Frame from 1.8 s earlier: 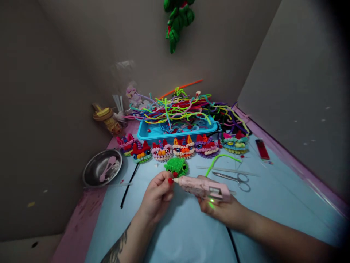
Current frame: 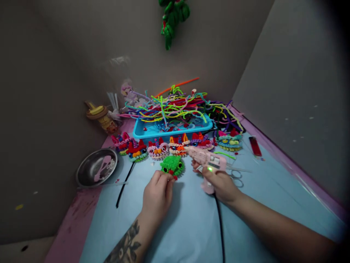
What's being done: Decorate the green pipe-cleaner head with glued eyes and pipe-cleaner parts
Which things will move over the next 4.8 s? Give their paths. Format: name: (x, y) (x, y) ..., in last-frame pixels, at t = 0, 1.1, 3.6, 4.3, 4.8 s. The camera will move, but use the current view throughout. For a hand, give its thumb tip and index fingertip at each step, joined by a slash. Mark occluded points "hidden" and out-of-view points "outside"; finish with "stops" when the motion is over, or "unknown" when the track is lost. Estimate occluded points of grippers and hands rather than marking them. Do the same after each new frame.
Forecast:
pink hot glue gun: (208, 160) (199, 163) (198, 161) (192, 162) (193, 161)
left hand: (173, 181)/(176, 181) (167, 175)/(163, 169) (157, 175)/(156, 158) (166, 175)/(163, 162) (171, 176)/(163, 161)
right hand: (201, 169)/(194, 169) (198, 169)/(189, 171) (196, 165)/(185, 167) (191, 169)/(182, 169) (191, 169)/(182, 168)

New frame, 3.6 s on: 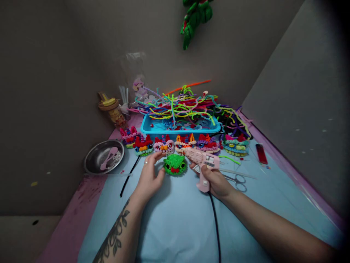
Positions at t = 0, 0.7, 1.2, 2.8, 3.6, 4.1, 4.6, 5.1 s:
pink hot glue gun: (203, 161) (197, 162) (198, 161) outside (69, 225) (77, 205) stops
green pipe-cleaner head: (175, 165) (175, 165) (175, 165) (178, 182) (178, 182) (174, 167) stops
small red pipe-cleaner piece: (175, 170) (176, 171) (176, 171) (178, 187) (178, 187) (175, 172) stops
lime green pipe cleaner: (228, 158) (228, 158) (228, 158) (228, 158) (228, 158) (228, 158) (209, 165) (175, 183)
left hand: (163, 170)/(163, 154) (171, 171)/(169, 158) (175, 172)/(169, 157) outside/(132, 259) (72, 226)/(66, 222) (152, 184)/(159, 175) (158, 160)/(165, 156) (184, 183)/(190, 182)
right hand: (202, 164)/(190, 165) (196, 167)/(187, 167) (197, 167)/(187, 166) outside/(106, 258) (210, 193)/(206, 184) (187, 176)/(179, 164) (213, 159)/(211, 163) (188, 183)/(183, 187)

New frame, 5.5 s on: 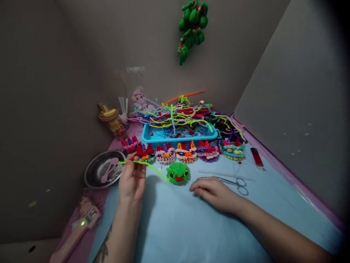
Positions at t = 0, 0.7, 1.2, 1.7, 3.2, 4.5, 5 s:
lime green pipe cleaner: (145, 164) (158, 205) (155, 152) (160, 125) (188, 187) (188, 223) (188, 222)
lime green pipe cleaner: hidden hidden hidden hidden (214, 144) (204, 212) (205, 213)
left hand: (131, 158)/(135, 158) (169, 170)/(172, 176) (140, 141)/(137, 139) (152, 125)/(150, 125) (192, 147)/(187, 144) (196, 178)/(198, 175) (197, 178)/(198, 182)
right hand: (197, 188)/(191, 191) (217, 169)/(218, 173) (207, 169)/(202, 169) (205, 172)/(199, 174) (215, 162)/(210, 158) (197, 182)/(202, 185) (199, 187)/(200, 181)

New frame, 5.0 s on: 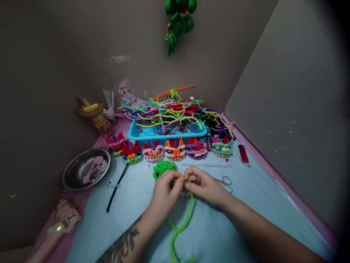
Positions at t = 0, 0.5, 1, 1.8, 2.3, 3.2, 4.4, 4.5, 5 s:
lime green pipe cleaner: (171, 224) (179, 231) (182, 211) (171, 250) (163, 252) (161, 257) (267, 222) hidden hidden
lime green pipe cleaner: (189, 214) (211, 222) (209, 228) (218, 230) (220, 228) (221, 225) (233, 222) (228, 223) (213, 228)
left hand: (183, 178)/(184, 182) (187, 189)/(189, 192) (190, 201)/(194, 208) (187, 196)/(190, 187) (183, 193)/(189, 191) (186, 195)/(189, 192) (189, 198)/(191, 202) (187, 194)/(188, 202) (187, 191)/(186, 197)
right hand: (185, 187)/(186, 182) (190, 184)/(191, 186) (198, 200)/(196, 204) (194, 186)/(194, 190) (191, 188)/(193, 192) (189, 188)/(193, 191) (191, 197)/(193, 196) (189, 195)/(192, 195) (190, 191)/(193, 198)

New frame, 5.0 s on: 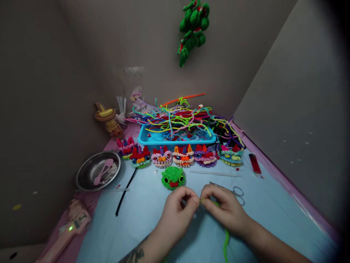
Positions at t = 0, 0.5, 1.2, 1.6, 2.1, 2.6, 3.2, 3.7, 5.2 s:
lime green pipe cleaner: hidden hidden (145, 230) (146, 218) (148, 204) (147, 225) (149, 218) (155, 190) (160, 197)
lime green pipe cleaner: (226, 240) (227, 232) (232, 243) (234, 248) (232, 234) (226, 238) (226, 239) (227, 240) (227, 249)
left hand: (198, 198)/(197, 205) (191, 202)/(198, 204) (192, 201)/(194, 208) (195, 200)/(192, 209) (194, 208)/(198, 209) (193, 203)/(195, 208) (195, 205)/(198, 199) (193, 204)/(197, 209) (193, 203)/(195, 214)
right hand: (201, 199)/(204, 206) (198, 198)/(201, 203) (199, 204)/(198, 208) (201, 206)/(196, 209) (197, 206)/(203, 211) (197, 200)/(201, 207) (201, 196)/(205, 204) (201, 201)/(205, 209) (204, 208)/(200, 213)

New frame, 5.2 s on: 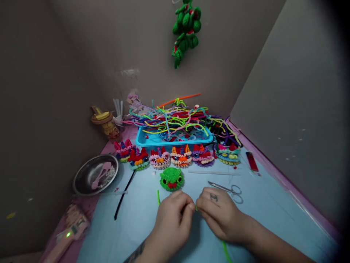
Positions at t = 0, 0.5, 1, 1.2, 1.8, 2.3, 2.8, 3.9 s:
lime green pipe cleaner: (159, 199) (158, 196) (157, 194) (168, 197) (165, 191) (165, 178) (144, 180) outside
lime green pipe cleaner: (226, 250) (229, 249) (230, 220) (215, 182) (209, 172) (197, 158) (216, 156) (157, 194)
long translucent stick: (214, 173) (214, 173) (214, 173) (214, 173) (217, 177) (243, 186) (314, 178) (253, 255)
left hand: (191, 205)/(194, 215) (190, 201)/(192, 210) (187, 196)/(189, 202) (181, 190)/(183, 193) (175, 184)/(176, 184) (164, 181)/(163, 178) (153, 180)/(153, 177) (191, 215)/(201, 213)
right hand: (203, 209)/(199, 214) (201, 206)/(196, 209) (211, 186)/(205, 182) (216, 171)/(213, 172) (211, 173)/(211, 174) (221, 170)/(211, 166) (258, 154)/(254, 158) (194, 213)/(194, 208)

